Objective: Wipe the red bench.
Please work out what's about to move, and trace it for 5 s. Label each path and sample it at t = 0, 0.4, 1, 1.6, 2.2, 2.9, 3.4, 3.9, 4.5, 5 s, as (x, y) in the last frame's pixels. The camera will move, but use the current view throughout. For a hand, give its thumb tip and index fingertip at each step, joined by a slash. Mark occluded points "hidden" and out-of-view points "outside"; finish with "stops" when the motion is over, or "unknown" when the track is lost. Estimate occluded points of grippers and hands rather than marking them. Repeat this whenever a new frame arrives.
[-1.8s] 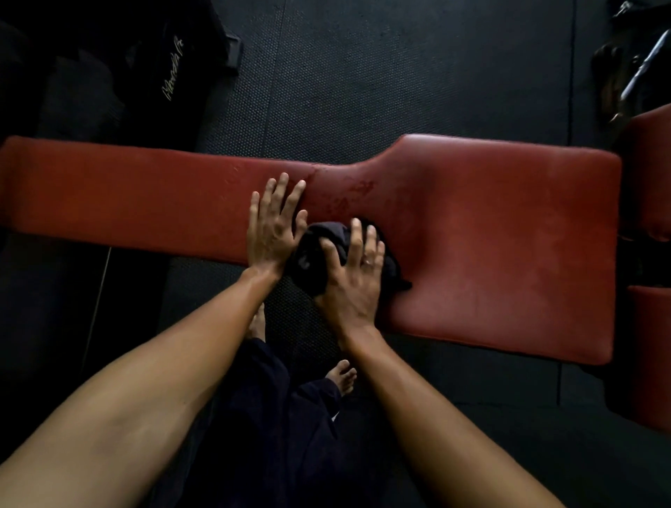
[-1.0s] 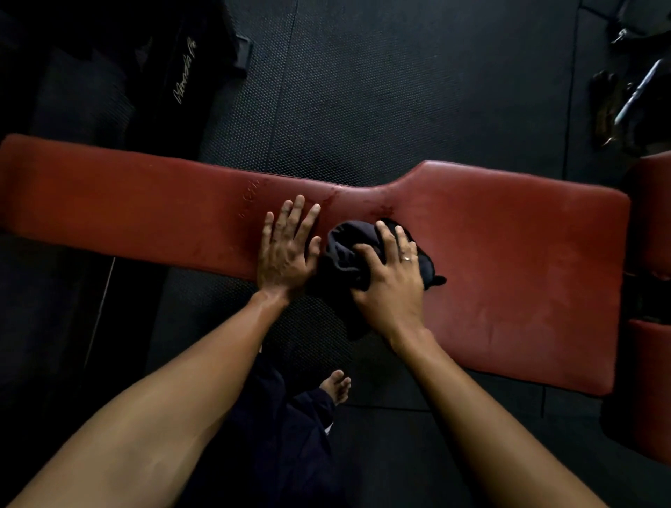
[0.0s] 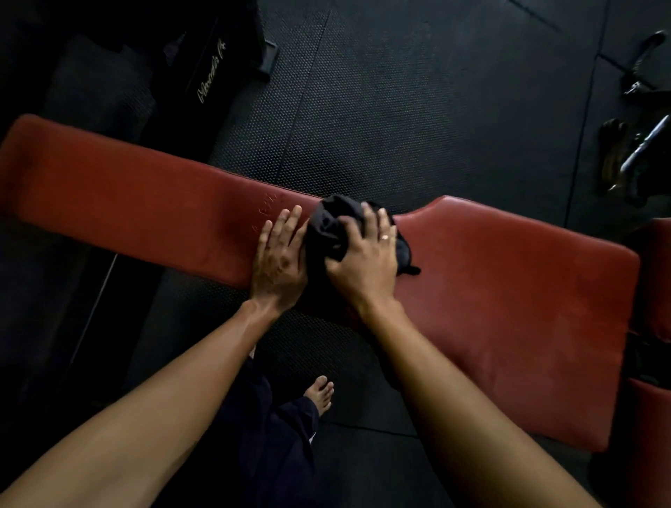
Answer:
dark gray and purple cloth: (351, 237) (363, 227) (325, 206) (331, 201) (327, 203) (314, 203) (302, 233) (308, 275) (311, 291) (237, 259)
left hand: (301, 245)/(305, 219) (264, 212)/(270, 189) (252, 207)/(255, 178) (248, 208)/(251, 177) (248, 210)/(249, 176) (224, 226)/(221, 195) (217, 227)/(216, 197) (217, 227)/(217, 196) (198, 215)/(193, 185) (184, 211)/(178, 181)
right hand: (331, 269)/(343, 233) (342, 235)/(355, 209) (304, 225)/(312, 197) (320, 225)/(326, 192) (312, 211)/(329, 190) (296, 210)/(317, 191) (293, 251)/(298, 221) (301, 301)/(298, 264) (314, 308)/(299, 285) (236, 286)/(231, 258)

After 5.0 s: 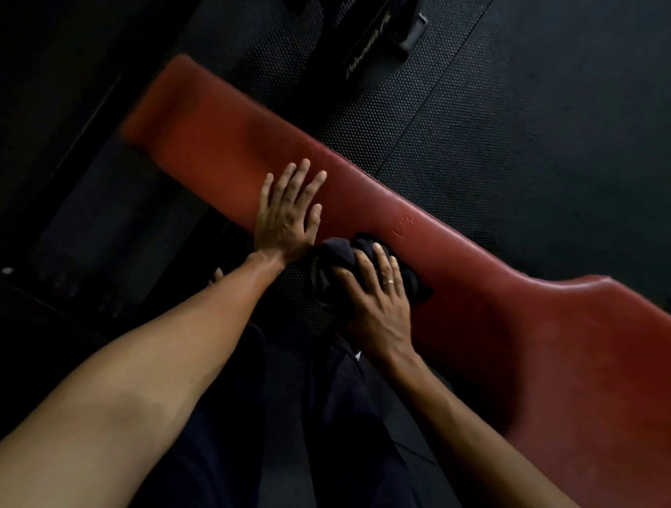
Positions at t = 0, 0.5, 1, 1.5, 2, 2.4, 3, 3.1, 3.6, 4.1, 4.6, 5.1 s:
dark gray and purple cloth: (354, 272) (378, 191) (342, 180) (362, 180) (341, 164) (295, 143) (309, 151) (290, 150) (307, 156) (312, 171) (298, 220) (252, 144)
left hand: (314, 205)/(317, 172) (312, 204)/(316, 171) (310, 205)/(311, 171) (265, 179)/(258, 154) (264, 175)/(253, 146) (255, 172)/(245, 143) (255, 171)/(246, 142) (254, 169)/(246, 142) (245, 198)/(222, 178) (250, 222)/(228, 201) (245, 220)/(227, 201) (225, 213)/(200, 191)
right hand: (346, 300)/(349, 269) (370, 218)/(374, 184) (326, 196)/(341, 162) (344, 202)/(360, 159) (325, 194)/(340, 150) (276, 154)/(287, 113) (293, 169)/(301, 130) (277, 170)/(285, 131) (295, 181)/(300, 144) (302, 192)/(312, 152) (286, 256)/(279, 212) (249, 157)/(248, 121)

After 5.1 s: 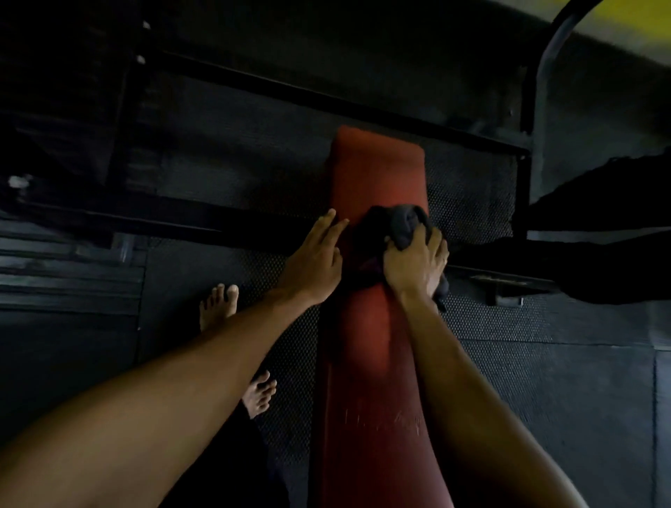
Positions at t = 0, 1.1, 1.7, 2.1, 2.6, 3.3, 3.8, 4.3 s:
dark gray and purple cloth: (401, 237) (363, 204) (352, 180) (348, 155) (388, 146) (375, 141) (374, 139) (395, 151)
left hand: (334, 243)/(341, 213) (350, 237)/(323, 212) (342, 231)/(325, 216) (339, 228)/(322, 215) (343, 227)/(322, 210) (357, 210)/(328, 210) stops
right hand: (390, 240)/(416, 225) (358, 219)/(353, 187) (327, 186)/(339, 165) (331, 155)/(342, 132) (386, 146)/(398, 133) (360, 138)/(372, 119) (363, 141)/(377, 124) (387, 159)/(405, 140)

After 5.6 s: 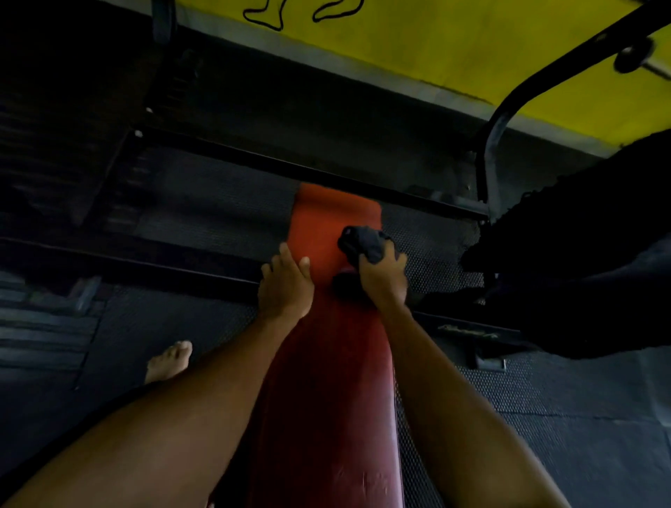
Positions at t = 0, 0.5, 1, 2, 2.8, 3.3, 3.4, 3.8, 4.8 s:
dark gray and purple cloth: (363, 251) (341, 304) (283, 312) hidden hidden hidden hidden hidden hidden
left hand: (304, 258)/(281, 246) (287, 281)/(283, 274) (217, 340)/(215, 328) unknown
right hand: (364, 256)/(381, 246) (334, 307)/(353, 282) (278, 335)/(282, 301) unknown

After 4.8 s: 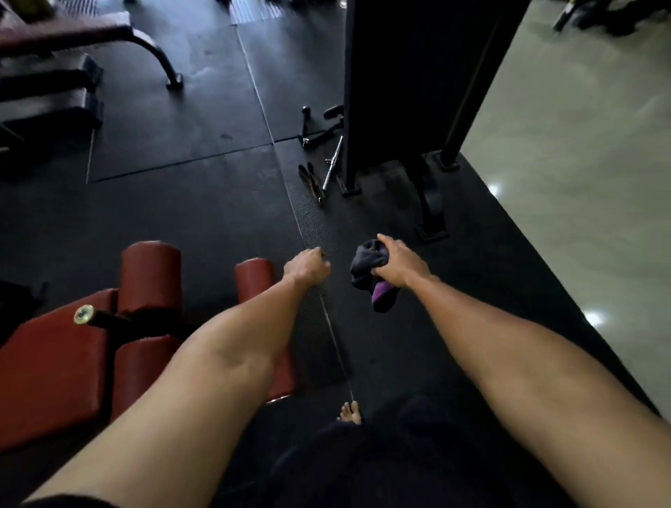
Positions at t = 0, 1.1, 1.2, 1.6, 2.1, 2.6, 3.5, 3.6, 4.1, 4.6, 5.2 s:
dark gray and purple cloth: (372, 271) (247, 119) (225, 100) (166, 59) (88, 22) outside outside outside outside outside outside
left hand: (326, 261)/(321, 260) (212, 128)/(210, 132) (194, 112)/(193, 116) (126, 68)/(126, 73) (48, 26)/(48, 32) outside outside outside outside outside outside
right hand: (375, 270)/(381, 236) (243, 111)/(238, 100) (224, 95)/(219, 84) (163, 53)/(158, 42) (81, 13)/(75, 1) outside outside outside outside outside outside

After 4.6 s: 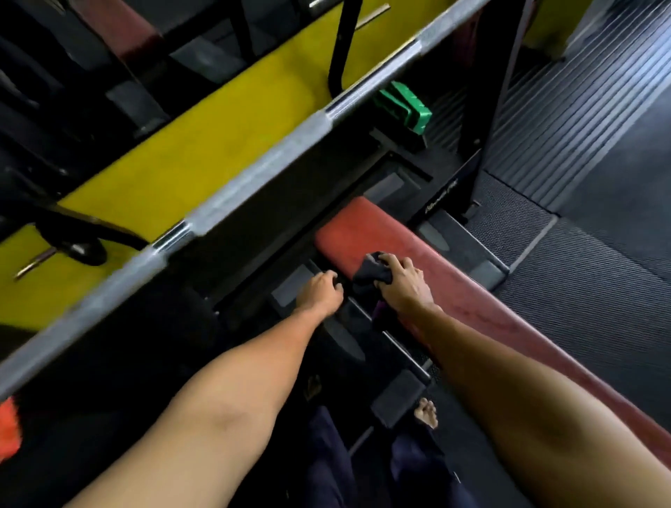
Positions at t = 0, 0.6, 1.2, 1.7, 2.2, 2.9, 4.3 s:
dark gray and purple cloth: (375, 277) (371, 241) (371, 220) (358, 203) (373, 216) (372, 219) (388, 226)
left hand: (338, 283)/(334, 276) (329, 232)/(322, 221) (326, 225)/(323, 221) (326, 226)/(323, 221) (326, 226)/(323, 221) (332, 224)/(327, 222) (361, 219)/(360, 202)
right hand: (378, 284)/(379, 257) (349, 248)/(352, 225) (366, 224)/(362, 209) (345, 203)/(348, 192) (371, 216)/(375, 204) (366, 226)/(370, 210) (386, 230)/(396, 217)

